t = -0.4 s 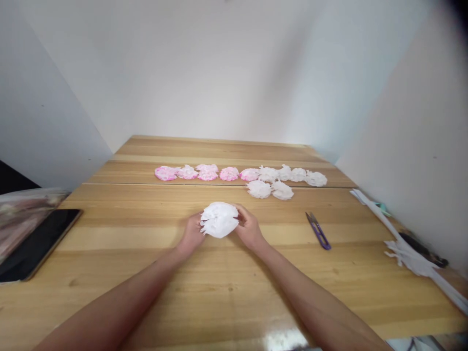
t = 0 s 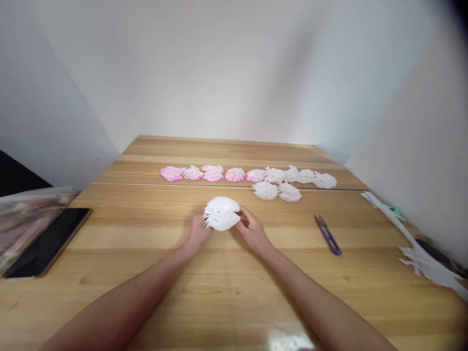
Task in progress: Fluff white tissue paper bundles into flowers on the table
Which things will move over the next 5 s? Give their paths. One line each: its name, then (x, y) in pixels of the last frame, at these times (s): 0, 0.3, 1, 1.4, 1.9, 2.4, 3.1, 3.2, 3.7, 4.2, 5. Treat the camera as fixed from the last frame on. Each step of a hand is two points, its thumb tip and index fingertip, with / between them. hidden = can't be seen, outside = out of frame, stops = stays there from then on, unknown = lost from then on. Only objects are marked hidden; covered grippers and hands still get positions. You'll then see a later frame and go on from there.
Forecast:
white tissue paper flower: (222, 214) (224, 214) (228, 218) (229, 222) (230, 223) (227, 167) (229, 148) (233, 154) (229, 171) (234, 173) (249, 152)
left hand: (219, 220)/(223, 221) (220, 220)/(224, 220) (224, 222)/(225, 224) (228, 226)/(226, 229) (227, 225)/(223, 232) (228, 175)/(228, 173) (233, 159)/(235, 160) (234, 161)/(235, 159) (221, 153)/(226, 152) (223, 154)/(230, 155) (234, 159)/(234, 150)
right hand: (234, 220)/(231, 208) (232, 220)/(229, 211) (231, 226)/(230, 217) (231, 226)/(231, 218) (230, 227)/(230, 220) (230, 171)/(232, 159) (263, 146)/(258, 135) (257, 150)/(252, 139) (248, 163)/(240, 153) (236, 190)/(227, 152) (259, 151)/(258, 133)

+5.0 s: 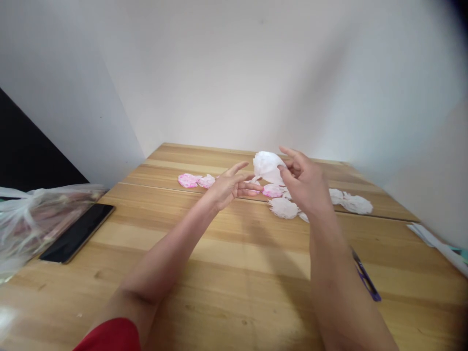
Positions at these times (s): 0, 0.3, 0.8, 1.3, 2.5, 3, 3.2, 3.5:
white tissue paper flower: (268, 167) (262, 171) (254, 176) (247, 174) (249, 175) (259, 177) (265, 166) (259, 172)
left hand: (251, 172)/(252, 163) (261, 182)/(261, 183) (255, 179)/(257, 177) (252, 178)/(252, 173) (250, 177)/(248, 178) (257, 170)/(255, 164) (243, 152)/(250, 148) (255, 155)/(251, 141)
right hand: (279, 167)/(279, 148) (273, 168)/(272, 152) (284, 163)/(276, 153) (277, 167)/(268, 160) (273, 172)/(265, 158) (278, 170)/(272, 153) (284, 164)/(280, 149) (276, 169)/(272, 152)

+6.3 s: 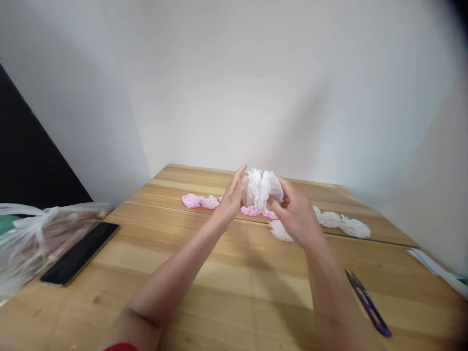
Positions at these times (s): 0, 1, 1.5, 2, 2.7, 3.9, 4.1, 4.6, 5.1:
white tissue paper flower: (262, 189) (257, 187) (260, 178) (267, 193) (274, 191) (275, 201) (273, 206) (270, 212) (276, 203)
right hand: (271, 198)/(269, 174) (277, 188)/(274, 173) (264, 196)/(261, 179) (269, 201)/(261, 187) (267, 201)/(260, 200) unknown

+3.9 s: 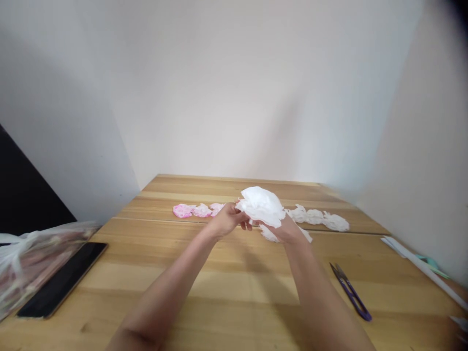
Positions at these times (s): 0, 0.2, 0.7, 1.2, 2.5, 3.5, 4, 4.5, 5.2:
white tissue paper flower: (261, 206) (259, 210) (257, 216) (262, 208) (253, 201) (262, 197) (263, 191) (260, 190) (264, 193)
left hand: (256, 215)/(253, 223) (253, 220)/(256, 221) (248, 223)/(260, 215) (249, 208)/(254, 198) (255, 210)/(250, 218) (258, 216)/(259, 222) (249, 206)/(254, 210) (254, 203)/(256, 211) (260, 206)/(260, 218)

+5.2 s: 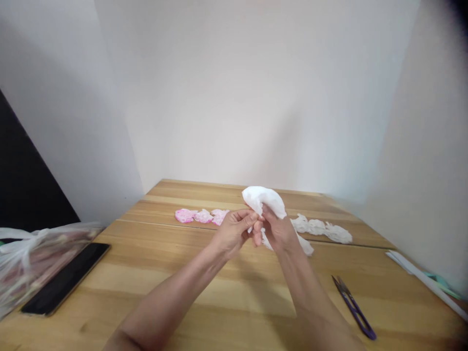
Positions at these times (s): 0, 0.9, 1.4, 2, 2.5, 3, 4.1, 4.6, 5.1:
white tissue paper flower: (263, 201) (253, 195) (247, 194) (257, 198) (254, 215) (253, 211) (253, 215) (251, 208) (249, 208)
left hand: (259, 213)/(259, 225) (249, 205)/(246, 219) (247, 206)/(244, 214) (252, 211)/(248, 225) (241, 217)/(242, 225) (242, 216)/(250, 216) (252, 218)/(249, 223) (251, 216)/(252, 210) (249, 215)/(251, 207)
right hand: (260, 204)/(251, 208) (251, 201)/(247, 202) (252, 203)/(241, 215) (251, 209)/(247, 211) (247, 218)/(244, 209) (248, 217)/(247, 210) (250, 221)/(250, 204) (253, 216)/(252, 205) (252, 215)/(251, 201)

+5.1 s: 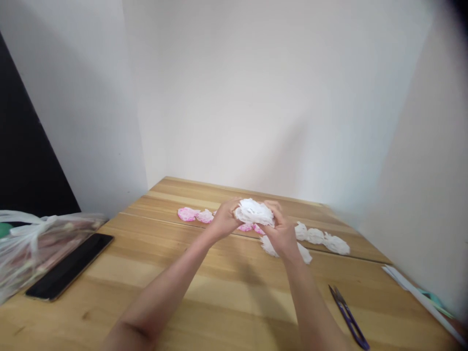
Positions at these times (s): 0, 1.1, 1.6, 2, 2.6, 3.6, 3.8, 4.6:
white tissue paper flower: (254, 212) (237, 193) (253, 206) (256, 210) (252, 208) (264, 207) (266, 206) (239, 178)
left hand: (254, 218)/(256, 210) (239, 201)/(234, 183) (247, 213)/(253, 195) (250, 217)/(257, 198) (252, 210)/(249, 193) (259, 214)/(257, 202) (260, 213)/(258, 203) (232, 191)/(231, 179)
right hand: (256, 218)/(257, 204) (261, 209)/(258, 201) (283, 209)/(284, 192) (276, 211)/(277, 196) (286, 210)/(284, 197) (261, 220)/(261, 210) (262, 216)/(264, 208) (235, 185)/(235, 183)

